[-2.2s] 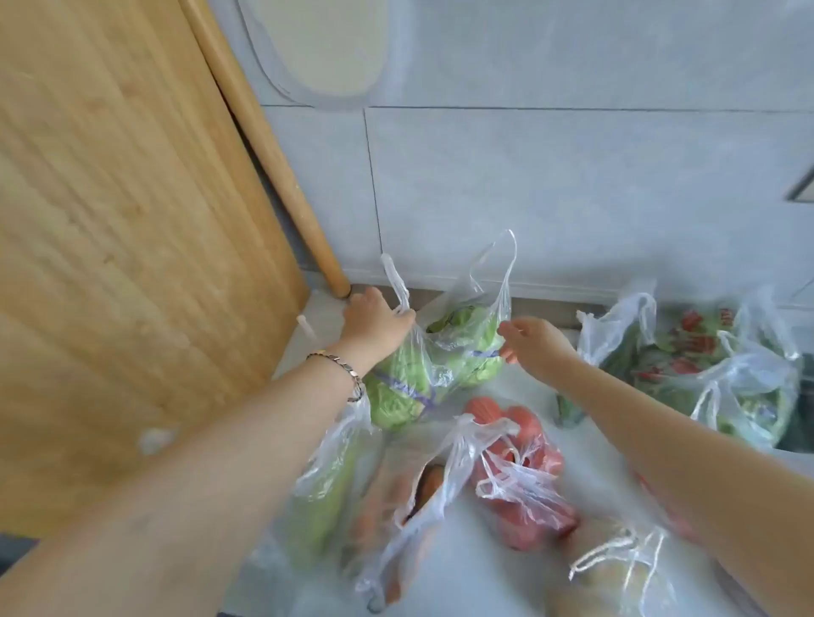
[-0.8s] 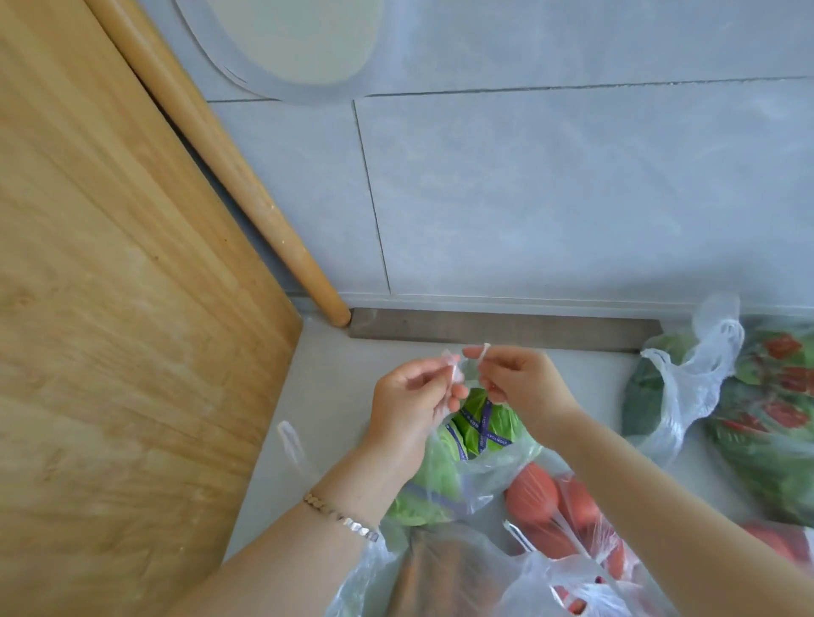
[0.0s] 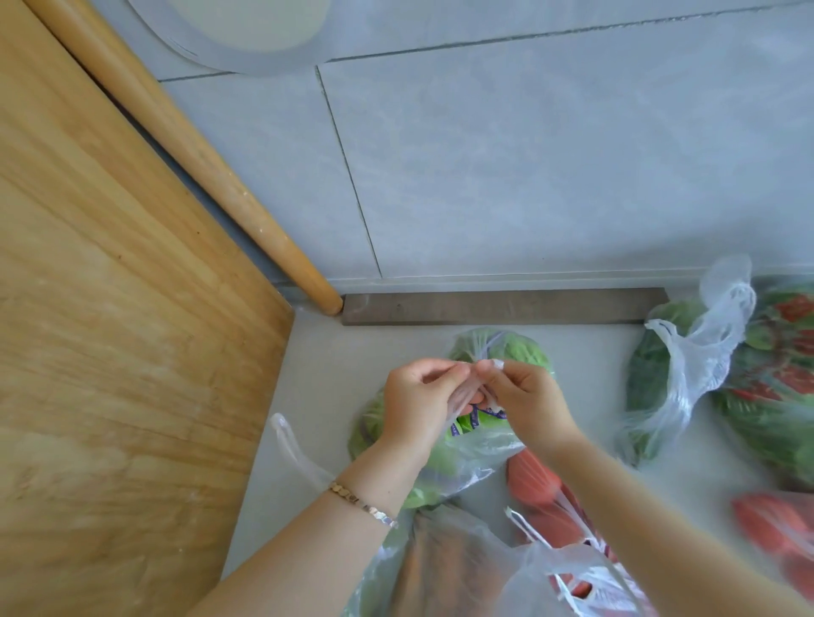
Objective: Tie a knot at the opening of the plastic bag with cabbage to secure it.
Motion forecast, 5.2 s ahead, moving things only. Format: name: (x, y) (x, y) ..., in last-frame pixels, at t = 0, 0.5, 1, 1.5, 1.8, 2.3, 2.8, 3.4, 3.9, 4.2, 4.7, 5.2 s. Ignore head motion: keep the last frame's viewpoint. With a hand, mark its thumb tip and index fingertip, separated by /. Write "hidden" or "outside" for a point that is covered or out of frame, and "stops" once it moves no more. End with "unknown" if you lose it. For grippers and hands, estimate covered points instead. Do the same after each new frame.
left hand: (472, 367)/(473, 369) (441, 365)/(443, 375) (426, 342)/(434, 354) (424, 353)/(434, 359) (423, 347)/(405, 357) (418, 349)/(432, 352) (397, 348)/(404, 343) (450, 348)/(439, 344) (433, 368)/(438, 362) (457, 366)/(453, 365) (449, 364)/(445, 371) (443, 367)/(444, 367)
right hand: (479, 359)/(472, 396) (458, 374)/(441, 373) (466, 348)/(459, 363) (521, 396)/(525, 420) (501, 367)/(486, 367) (452, 399)/(440, 400) (451, 341)/(434, 331) (441, 357)/(438, 367) (439, 352)/(436, 365) (451, 351)/(445, 357) (453, 370)/(440, 356) (448, 369)/(439, 363)

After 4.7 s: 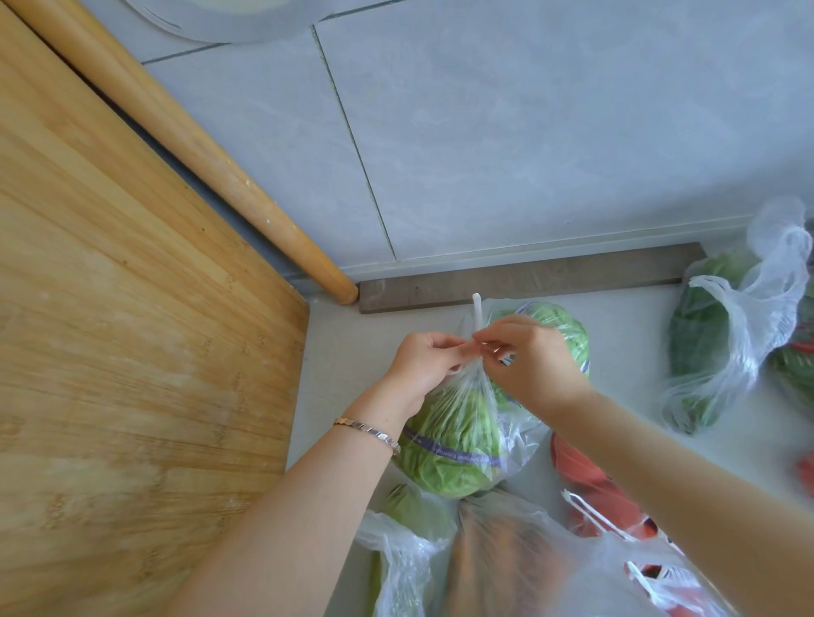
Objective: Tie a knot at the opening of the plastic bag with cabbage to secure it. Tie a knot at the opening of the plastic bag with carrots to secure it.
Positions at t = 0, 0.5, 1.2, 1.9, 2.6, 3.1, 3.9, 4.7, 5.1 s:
clear plastic bag with two cabbages: (487, 401) (489, 402) (495, 404) (495, 403) (503, 419) stops
clear plastic bag with carrots: (513, 561) (513, 561) (513, 561) (513, 561) outside outside outside outside outside
left hand: (484, 345)/(480, 352) (478, 348)/(477, 348) (478, 357)/(482, 357) (468, 352)/(472, 356) outside/(580, 608) (428, 533)/(434, 528) (497, 428)/(511, 487) (591, 591)/outside (607, 554)/(627, 541)
right hand: (489, 351)/(473, 337) (483, 350)/(472, 344) (490, 370)/(470, 364) (506, 380)/(507, 389) (618, 611)/(580, 518) (678, 556)/(615, 523) (608, 570)/(581, 557) (720, 508)/(724, 501) (631, 504)/(617, 529)

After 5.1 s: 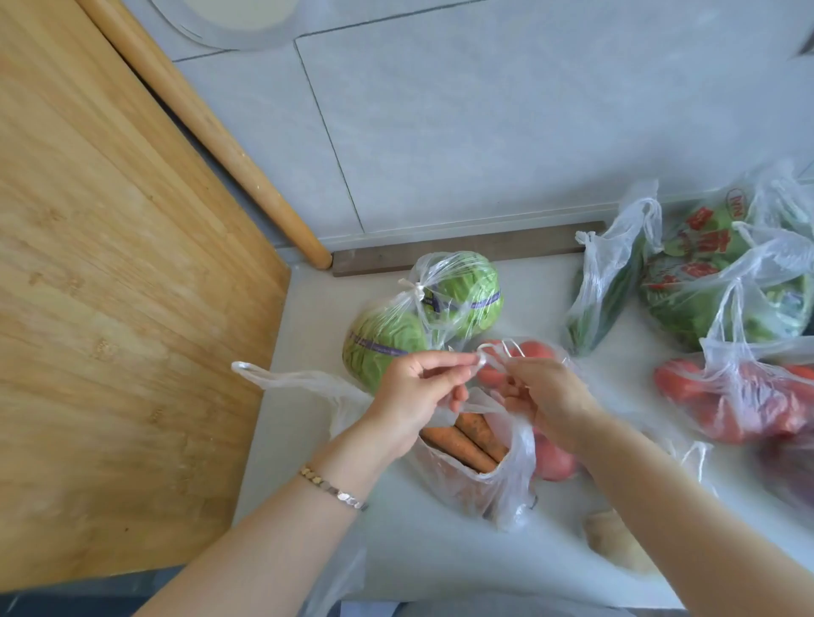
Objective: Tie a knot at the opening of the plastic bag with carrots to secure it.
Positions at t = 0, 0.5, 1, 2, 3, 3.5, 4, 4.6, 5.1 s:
clear plastic bag with carrots: (473, 461) (478, 466) (484, 470) (467, 459) (461, 467) (458, 466) (465, 473) (471, 477) (455, 478)
left hand: (470, 373)/(479, 359) (494, 372)/(483, 377) (481, 381)/(461, 393) (384, 392)/(379, 407) (432, 486)/(456, 420) (442, 476)/(459, 412) (426, 389)/(443, 381) (478, 415)/(475, 382) (444, 377)/(455, 370)
right hand: (502, 363)/(487, 373) (474, 380)/(468, 392) (484, 383)/(472, 374) (572, 466)/(576, 494) (436, 504)/(459, 425) (436, 486)/(454, 432) (511, 424)/(496, 415) (488, 382)/(489, 380) (472, 411)/(462, 431)

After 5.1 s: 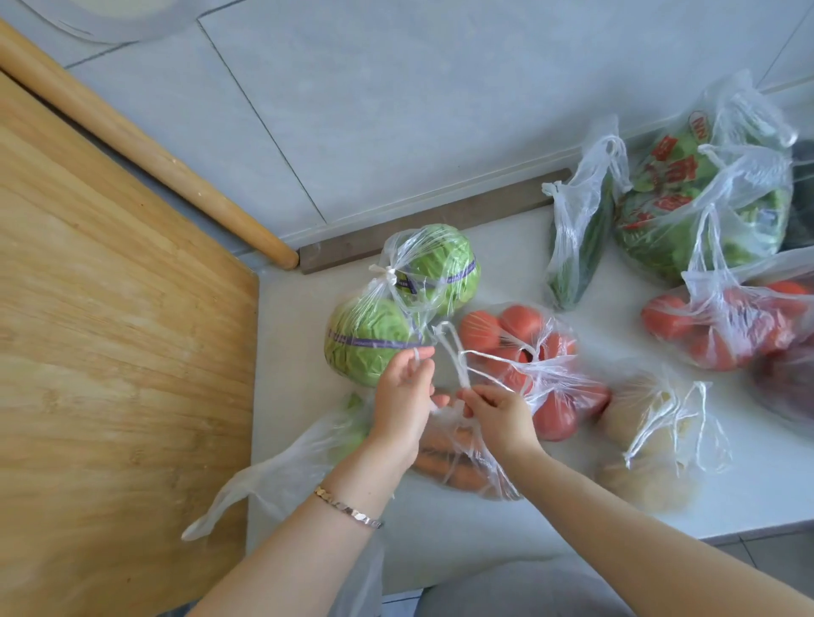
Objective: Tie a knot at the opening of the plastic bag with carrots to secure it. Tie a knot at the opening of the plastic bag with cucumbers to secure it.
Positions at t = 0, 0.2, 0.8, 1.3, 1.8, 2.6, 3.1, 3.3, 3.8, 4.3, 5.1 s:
clear plastic bag with pale green cucumbers: (334, 452) (334, 452) (334, 452) (334, 452) (334, 452) (334, 452) (334, 452) (334, 452) (334, 452) (276, 497) (231, 524)
left hand: (430, 362)/(440, 351) (454, 341)/(474, 336) (454, 393)/(440, 367) (455, 401)/(463, 403) (446, 402)/(447, 412) (448, 408)/(444, 417) (452, 407)/(457, 416) (448, 407)/(451, 409) (417, 395)/(415, 401) (286, 472)/(271, 480) (202, 409)/(227, 434)
right hand: (465, 389)/(458, 412) (449, 414)/(467, 431) (455, 396)/(458, 422) (467, 391)/(463, 413) (453, 412)/(449, 392) (449, 415)/(444, 414) (467, 429)/(446, 416) (462, 423)/(463, 424) (469, 426)/(464, 419) (310, 541)/(298, 536) (318, 332)/(312, 360)

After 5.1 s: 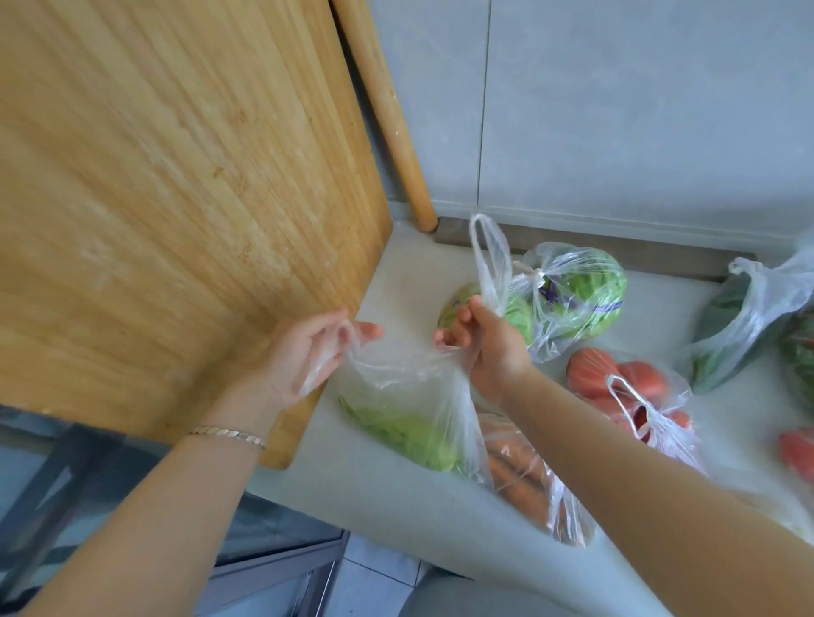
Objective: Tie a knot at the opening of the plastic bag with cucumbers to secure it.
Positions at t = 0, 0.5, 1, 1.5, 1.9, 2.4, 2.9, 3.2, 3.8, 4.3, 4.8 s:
clear plastic bag with pale green cucumbers: (407, 417) (430, 436) (428, 439) (434, 441) (434, 435) (435, 429) (416, 426) (407, 428) (411, 430) (412, 420) (419, 424)
left hand: (350, 314)/(364, 345) (433, 344)/(432, 334) (486, 382)/(479, 400) (476, 359)/(489, 376) (463, 340)/(473, 345) (433, 322)/(447, 343) (391, 318)/(389, 334) (403, 388)/(412, 375) (408, 371)/(418, 381) (400, 298)/(394, 323) (448, 401)/(447, 389)
right hand: (470, 296)/(464, 318) (495, 382)/(487, 385) (484, 393)/(468, 387) (515, 373)/(492, 383) (479, 389)/(472, 401) (466, 352)/(459, 347) (514, 419)/(518, 451) (397, 433)/(416, 411) (427, 420)/(438, 408) (478, 346)/(455, 359) (470, 309)/(460, 320)

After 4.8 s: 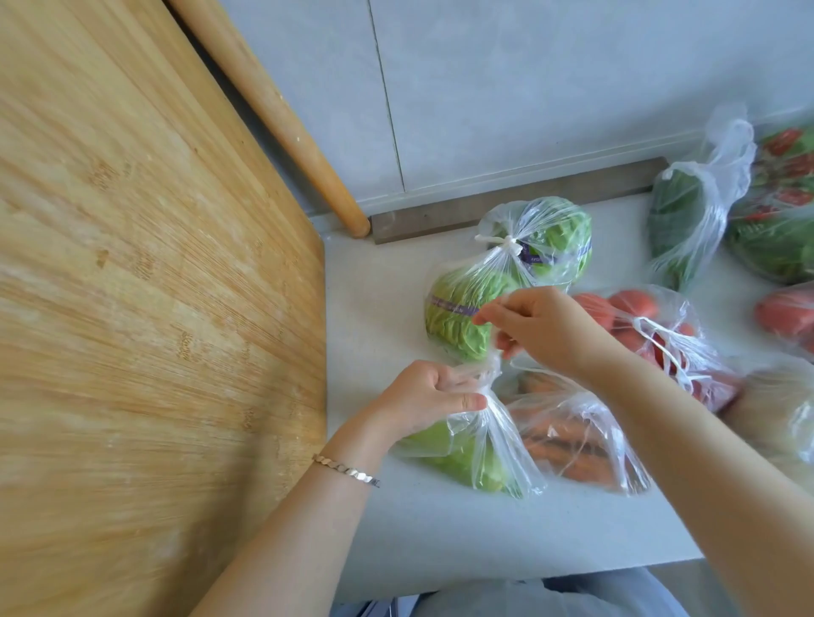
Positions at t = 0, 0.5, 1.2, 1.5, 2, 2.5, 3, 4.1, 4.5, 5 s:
clear plastic bag with pale green cucumbers: (464, 448) (454, 443) (441, 456) (456, 452) (458, 451) (455, 459) (469, 451) (454, 454) (477, 433) (477, 433)
left hand: (488, 411)/(487, 402) (463, 358)/(466, 372) (453, 303)/(458, 339) (475, 369)/(463, 404) (450, 382)/(455, 403) (451, 393)/(451, 415) (446, 382)/(451, 388) (421, 379)/(425, 385) (433, 351)/(442, 359) (685, 328)/(665, 349)
right hand: (480, 306)/(471, 322) (453, 377)/(447, 379) (410, 399)/(436, 438) (449, 389)/(435, 407) (450, 384)/(491, 360) (456, 404)/(439, 390) (458, 393)/(449, 381) (465, 429)/(468, 440) (486, 397)/(478, 397) (705, 365)/(682, 312)

